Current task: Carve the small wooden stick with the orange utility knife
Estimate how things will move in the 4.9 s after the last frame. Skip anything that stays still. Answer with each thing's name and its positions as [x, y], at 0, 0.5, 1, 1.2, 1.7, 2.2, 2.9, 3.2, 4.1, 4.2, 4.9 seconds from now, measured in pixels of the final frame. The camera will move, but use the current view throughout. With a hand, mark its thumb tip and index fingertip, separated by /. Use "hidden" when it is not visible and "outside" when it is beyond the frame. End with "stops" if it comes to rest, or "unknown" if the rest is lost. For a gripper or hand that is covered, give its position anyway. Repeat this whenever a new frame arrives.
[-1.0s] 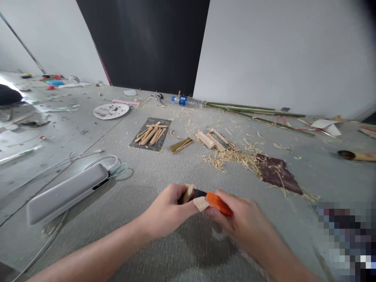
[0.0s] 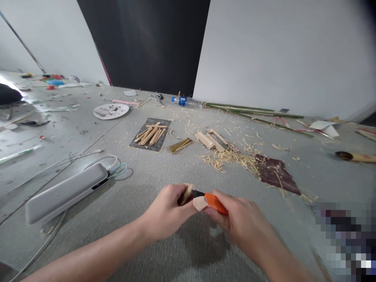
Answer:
orange utility knife: [218, 204] [223, 196] [221, 202] [220, 204] [219, 206] [220, 209] [242, 195] [223, 199] [218, 208] [217, 208] [226, 193]
small wooden stick: [186, 194] [187, 196] [187, 195] [187, 196] [186, 198] [188, 201] [189, 204] [184, 194] [186, 195] [186, 195] [181, 190]
left hand: [206, 202]/[182, 206] [209, 209]/[185, 210] [207, 205]/[183, 207] [207, 205]/[182, 207] [210, 212]/[185, 212] [210, 217]/[188, 218] [212, 215]/[185, 219] [206, 203]/[181, 207] [207, 213]/[189, 211] [207, 215]/[187, 212] [203, 199]/[178, 203]
right hand: [202, 207]/[214, 209] [212, 194]/[220, 199] [207, 203]/[220, 211] [206, 206]/[220, 212] [203, 211]/[221, 217] [204, 214]/[221, 217] [226, 194]/[235, 201] [209, 199]/[222, 208] [201, 213]/[218, 218] [201, 214]/[217, 218] [215, 193]/[225, 201]

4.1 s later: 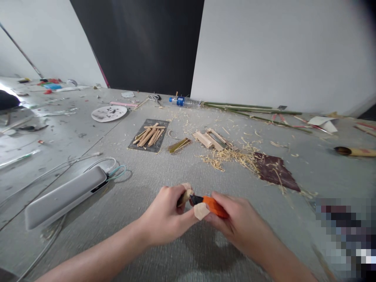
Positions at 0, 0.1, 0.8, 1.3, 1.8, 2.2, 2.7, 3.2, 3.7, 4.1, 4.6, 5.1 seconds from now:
orange utility knife: [217, 208] [216, 207] [225, 192] [216, 203] [217, 208] [217, 210] [222, 195] [220, 193] [241, 202] [247, 225] [243, 238] [231, 189]
left hand: [206, 213]/[189, 211] [206, 215]/[186, 213] [202, 199]/[176, 203] [202, 205]/[178, 207] [204, 212]/[183, 212] [203, 219]/[178, 216] [203, 204]/[179, 211] [195, 198]/[180, 207] [193, 196]/[181, 206] [191, 197]/[181, 206] [193, 202]/[183, 209] [194, 194]/[184, 204]
right hand: [200, 213]/[218, 218] [200, 214]/[217, 217] [214, 192]/[224, 200] [203, 206]/[217, 212] [201, 212]/[218, 218] [202, 218]/[213, 216] [210, 194]/[220, 201] [209, 193]/[211, 183] [222, 186]/[234, 200] [226, 195]/[248, 216] [218, 223]/[240, 237] [214, 168]/[208, 170]

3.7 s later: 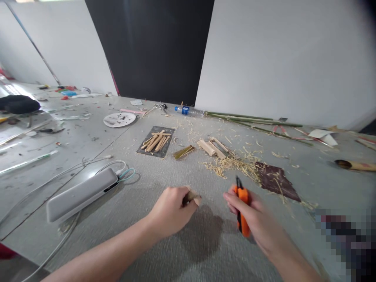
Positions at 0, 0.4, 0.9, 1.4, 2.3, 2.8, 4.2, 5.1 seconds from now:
orange utility knife: [242, 208] [247, 228] [244, 240] [233, 194] [202, 193] [213, 197] [225, 170] [236, 178]
left hand: [197, 200]/[186, 209] [196, 201]/[186, 209] [198, 205]/[188, 212] [198, 198]/[189, 207] [202, 198]/[186, 204] [205, 196]/[183, 202] [198, 197]/[195, 206] [197, 192]/[191, 205]
right hand: [225, 191]/[235, 205] [228, 200]/[248, 220] [221, 225]/[241, 240] [217, 174]/[211, 176] [197, 195]/[199, 200] [197, 194]/[200, 201] [211, 170]/[223, 179] [220, 165]/[233, 177]

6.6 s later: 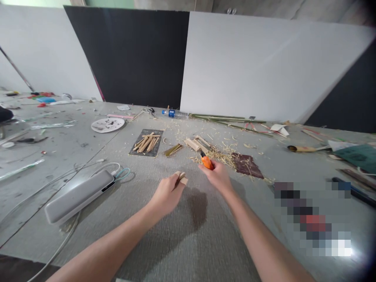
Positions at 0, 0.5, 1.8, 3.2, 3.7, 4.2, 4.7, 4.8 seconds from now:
orange utility knife: [209, 164] [211, 163] [230, 196] [202, 183] [201, 183] [198, 182] [205, 175] [203, 177]
small wooden stick: [180, 178] [178, 176] [173, 173] [179, 178] stops
left hand: [186, 178]/[180, 188] [182, 176]/[185, 184] [175, 178]/[173, 181] [193, 187]/[182, 189] [192, 187]/[177, 191] [191, 178]/[179, 188] [195, 184]/[176, 190] [195, 184]/[177, 190]
right hand: [200, 165]/[208, 171] [203, 165]/[208, 170] [219, 190]/[232, 209] [197, 187]/[203, 190] [199, 186]/[203, 191] [197, 176]/[199, 187] [204, 174]/[207, 185] [200, 175]/[205, 187]

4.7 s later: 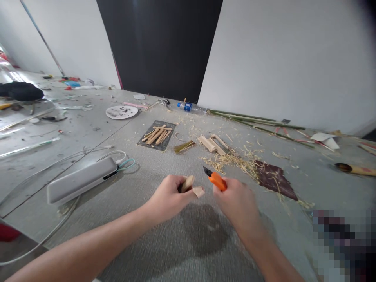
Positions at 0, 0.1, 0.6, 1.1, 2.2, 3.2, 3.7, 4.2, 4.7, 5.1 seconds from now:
orange utility knife: [219, 183] [216, 185] [212, 190] [211, 190] [212, 189] [211, 189] [208, 188] [217, 182] [212, 190] [211, 191]
right hand: [217, 181]/[219, 194] [213, 181]/[217, 196] [205, 181]/[212, 199] [209, 181]/[212, 197] [206, 180]/[213, 197] [207, 181]/[212, 197] [208, 180]/[209, 195] [217, 182]/[218, 193] [203, 182]/[213, 200] [203, 181]/[212, 200]

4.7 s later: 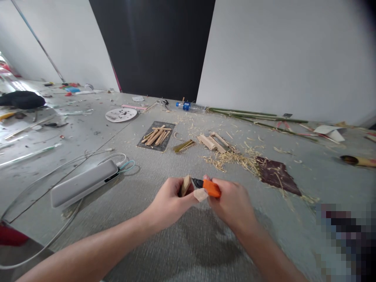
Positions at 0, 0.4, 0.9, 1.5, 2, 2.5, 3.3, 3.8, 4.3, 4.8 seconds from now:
orange utility knife: [213, 189] [212, 190] [212, 191] [210, 188] [221, 178] [217, 181] [213, 196] [213, 196] [210, 193] [216, 188]
small wooden stick: [185, 186] [186, 187] [185, 189] [185, 185] [187, 186] [189, 188] [190, 192] [190, 194] [188, 191] [188, 187]
left hand: [208, 195]/[186, 199] [209, 196]/[182, 199] [207, 197]/[183, 201] [204, 187]/[183, 198] [205, 191]/[188, 203] [204, 196]/[187, 201] [211, 205]/[186, 203] [209, 206]/[184, 205] [205, 202]/[184, 206] [203, 195]/[183, 199]
right hand: [203, 181]/[214, 198] [203, 180]/[213, 198] [203, 182]/[214, 199] [210, 180]/[212, 195] [219, 181]/[221, 187] [214, 183]/[212, 179] [208, 201]/[214, 203] [210, 201]/[212, 203] [210, 193]/[211, 199] [214, 192]/[218, 198]

